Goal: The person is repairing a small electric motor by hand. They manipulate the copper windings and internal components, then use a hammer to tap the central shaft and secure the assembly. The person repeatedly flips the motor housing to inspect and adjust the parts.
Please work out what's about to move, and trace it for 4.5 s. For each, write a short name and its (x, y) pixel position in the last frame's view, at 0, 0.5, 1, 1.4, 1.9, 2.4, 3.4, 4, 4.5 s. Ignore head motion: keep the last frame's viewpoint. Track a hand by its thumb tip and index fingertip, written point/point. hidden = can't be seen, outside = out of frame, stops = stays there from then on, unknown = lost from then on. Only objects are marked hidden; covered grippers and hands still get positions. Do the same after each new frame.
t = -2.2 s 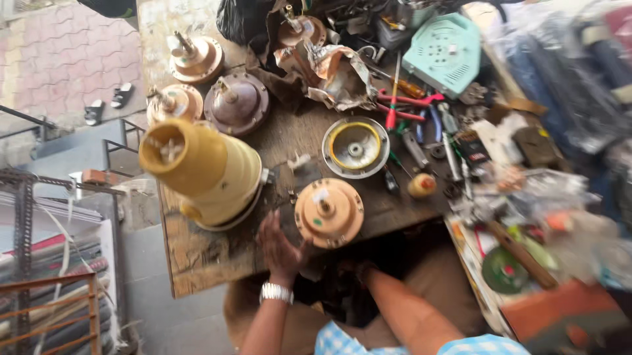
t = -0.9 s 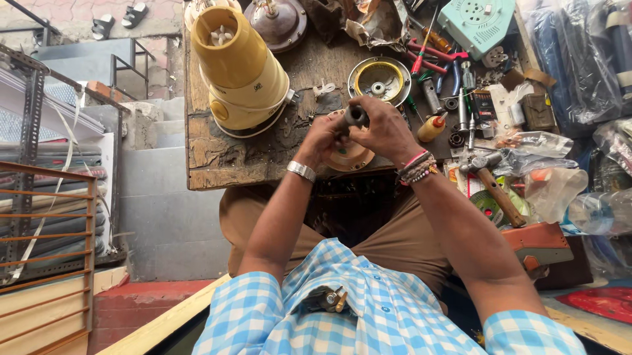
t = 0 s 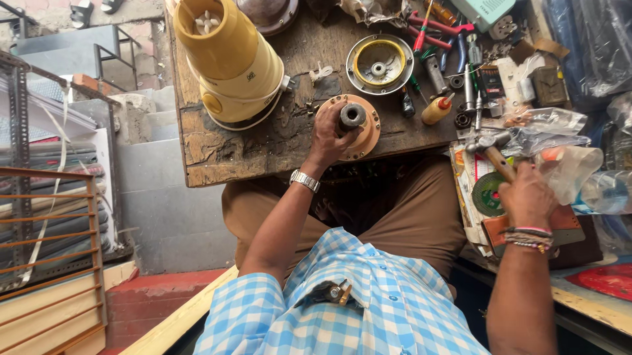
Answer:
wooden-handled hammer: (502, 166) (416, 137) (377, 142) (370, 160) (372, 154) (391, 145) (394, 154) (385, 170) (391, 176)
left hand: (360, 131)/(347, 103) (358, 128)/(343, 99) (361, 135)/(350, 109) (361, 134)/(350, 110) (359, 132)/(347, 109) (359, 135)/(349, 112) (357, 140)/(348, 110) (357, 140)/(349, 114) (356, 139)/(348, 117)
right hand: (504, 183)/(518, 173) (415, 153)/(427, 122) (392, 157)/(393, 116) (389, 177)/(389, 143) (380, 174)/(381, 136) (389, 156)/(398, 122) (398, 168)/(407, 131) (396, 184)/(407, 150) (405, 200)/(412, 168)

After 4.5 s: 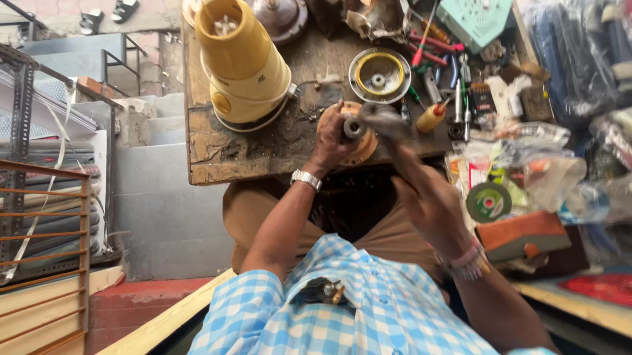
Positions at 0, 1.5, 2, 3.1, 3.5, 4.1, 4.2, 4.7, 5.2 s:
copper-coloured motor housing with windings: (352, 137) (354, 133) (354, 134) (349, 130) (351, 126) (351, 126) (352, 128) (370, 140) (372, 146)
dark steel sleeve: (353, 128) (355, 128) (357, 129) (350, 123) (294, 101) (273, 136) stops
wooden-handled hammer: (397, 151) (397, 135) (489, 143) (417, 159) (425, 147) (433, 152) stops
left hand: (359, 139)/(353, 117) (361, 141)/(360, 115) (361, 141)/(360, 117) (361, 135)/(353, 110) (313, 108)/(296, 95) (360, 134)/(327, 96) (367, 123)/(333, 91) (352, 109)/(362, 116) (356, 122)/(382, 131)
right hand: (404, 192)/(412, 161) (391, 165)/(403, 130) (429, 164)/(442, 134) (409, 180)/(413, 156) (421, 172)/(424, 148) (390, 207)/(387, 191) (389, 209)/(384, 195) (375, 176)/(396, 136) (373, 175)/(387, 135)

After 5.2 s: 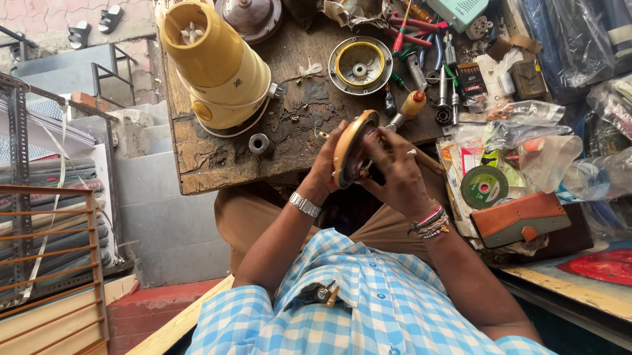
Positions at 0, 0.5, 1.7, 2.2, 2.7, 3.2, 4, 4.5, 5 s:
copper-coloured motor housing with windings: (355, 149) (339, 155) (320, 157) (320, 154) (323, 149) (327, 150) stops
brass-yellow ring: (359, 63) (359, 63) (359, 86) (355, 75) (345, 124) (323, 154) (329, 152) (324, 153) (321, 156)
left hand: (339, 125)/(367, 131) (318, 128)/(356, 134) (308, 139)/(341, 141) (309, 137)/(342, 137) (315, 133)/(347, 129) (316, 133)/(348, 130) (320, 138)/(345, 131) (320, 138)/(345, 130) (313, 144)/(348, 136)
right hand: (361, 178)/(368, 138) (379, 133)/(386, 143) (331, 116)/(355, 111) (353, 82)/(361, 73) (372, 101)/(367, 99) (345, 130)/(349, 122) (330, 194)/(336, 119) (323, 190)/(333, 121) (330, 184)/(354, 118)

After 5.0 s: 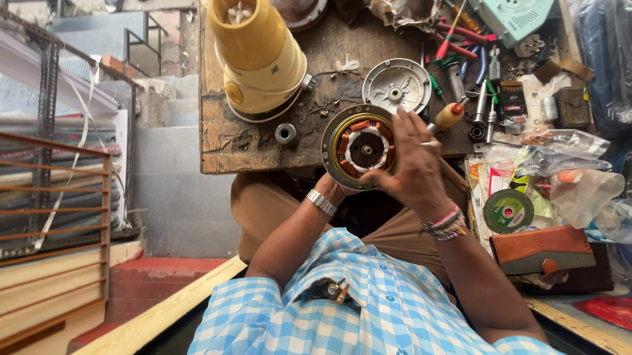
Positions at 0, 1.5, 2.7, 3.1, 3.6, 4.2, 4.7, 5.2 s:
copper-coloured motor housing with windings: (361, 147) (361, 147) (357, 143) (358, 142) (352, 134) (361, 134) (355, 126) (361, 133)
wooden-handled hammer: (448, 171) (448, 171) (444, 151) (446, 152) (444, 148) (473, 145) stops
brass-yellow ring: (364, 147) (367, 147) (359, 144) (360, 142) (357, 129) (363, 127) (368, 125) (379, 130)
silver motor end cover: (396, 90) (396, 90) (396, 90) (396, 90) (396, 90) (405, 85) (409, 51) (409, 51)
left hand: (348, 135)/(386, 133) (365, 140)/(385, 126) (352, 125)/(395, 135) (356, 129)/(397, 140) (354, 126)/(389, 134) (359, 120)/(353, 107) (346, 108)/(363, 104) (347, 111)/(364, 107)
right hand: (361, 179)/(398, 115) (361, 189)/(369, 124) (429, 153)/(438, 137) (427, 156)/(433, 145) (426, 163)/(434, 151) (402, 127)/(394, 120) (386, 134)/(393, 112) (371, 145)/(382, 102)

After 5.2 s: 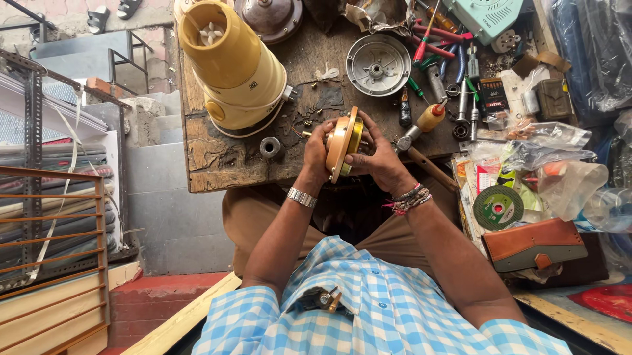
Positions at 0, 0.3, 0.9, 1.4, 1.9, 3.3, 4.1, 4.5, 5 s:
copper-coloured motor housing with windings: (342, 145) (342, 144) (339, 142) (331, 138) (340, 143) (353, 150) (349, 140) stops
dark steel sleeve: (271, 148) (271, 148) (271, 148) (271, 148) (271, 148) (359, 115) (350, 126) stops
wooden-handled hammer: (425, 164) (425, 164) (425, 164) (425, 164) (425, 164) (419, 171) (410, 160) (383, 155) (381, 160)
brass-yellow ring: (354, 146) (354, 145) (350, 142) (373, 116) (367, 64) (379, 69) stops
left hand: (327, 124)/(343, 119) (327, 124)/(343, 118) (324, 125)/(343, 121) (315, 121)/(331, 115) (338, 126)/(324, 113) (372, 127)/(357, 81) (362, 139)/(350, 113) (364, 141)/(349, 114) (363, 140)/(350, 120)
right hand: (350, 158)/(359, 113) (350, 156)/(360, 112) (345, 160)/(360, 108) (352, 137)/(387, 81) (356, 90)/(373, 35) (423, 176)/(431, 157) (411, 173)/(417, 157) (386, 165)/(393, 144) (383, 165)/(394, 142)

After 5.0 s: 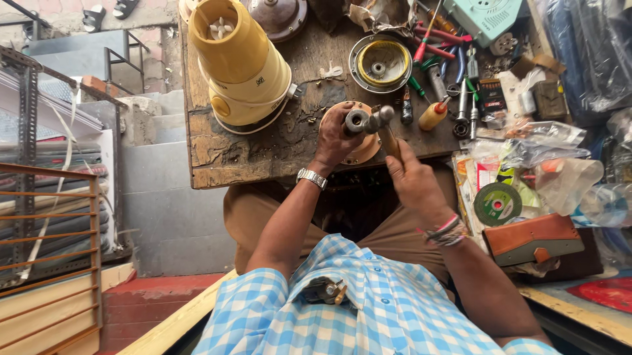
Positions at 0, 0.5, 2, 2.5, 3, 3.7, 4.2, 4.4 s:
copper-coloured motor housing with windings: (353, 135) (350, 136) (352, 139) (351, 130) (351, 130) (353, 132) (349, 131) (341, 117)
dark steel sleeve: (354, 122) (354, 125) (357, 129) (328, 105) (270, 134) (266, 129) stops
wooden-handled hammer: (389, 141) (388, 146) (392, 163) (431, 162) (432, 157) (434, 147) stops
brass-yellow ring: (382, 61) (382, 61) (382, 61) (382, 61) (382, 61) (383, 59) (391, 36) (427, 41)
left hand: (366, 132)/(354, 112) (367, 134)/(353, 113) (367, 136)/(354, 113) (346, 112)/(328, 98) (282, 137)/(255, 126) (353, 109)/(354, 110) (353, 117)/(335, 106) (324, 98)/(341, 104)
right hand: (387, 154)/(397, 132) (388, 161)/(397, 141) (386, 171)/(393, 149) (424, 178)/(433, 158) (394, 134)/(394, 121) (373, 91)/(378, 78) (387, 48)/(400, 39) (431, 61)/(437, 52)

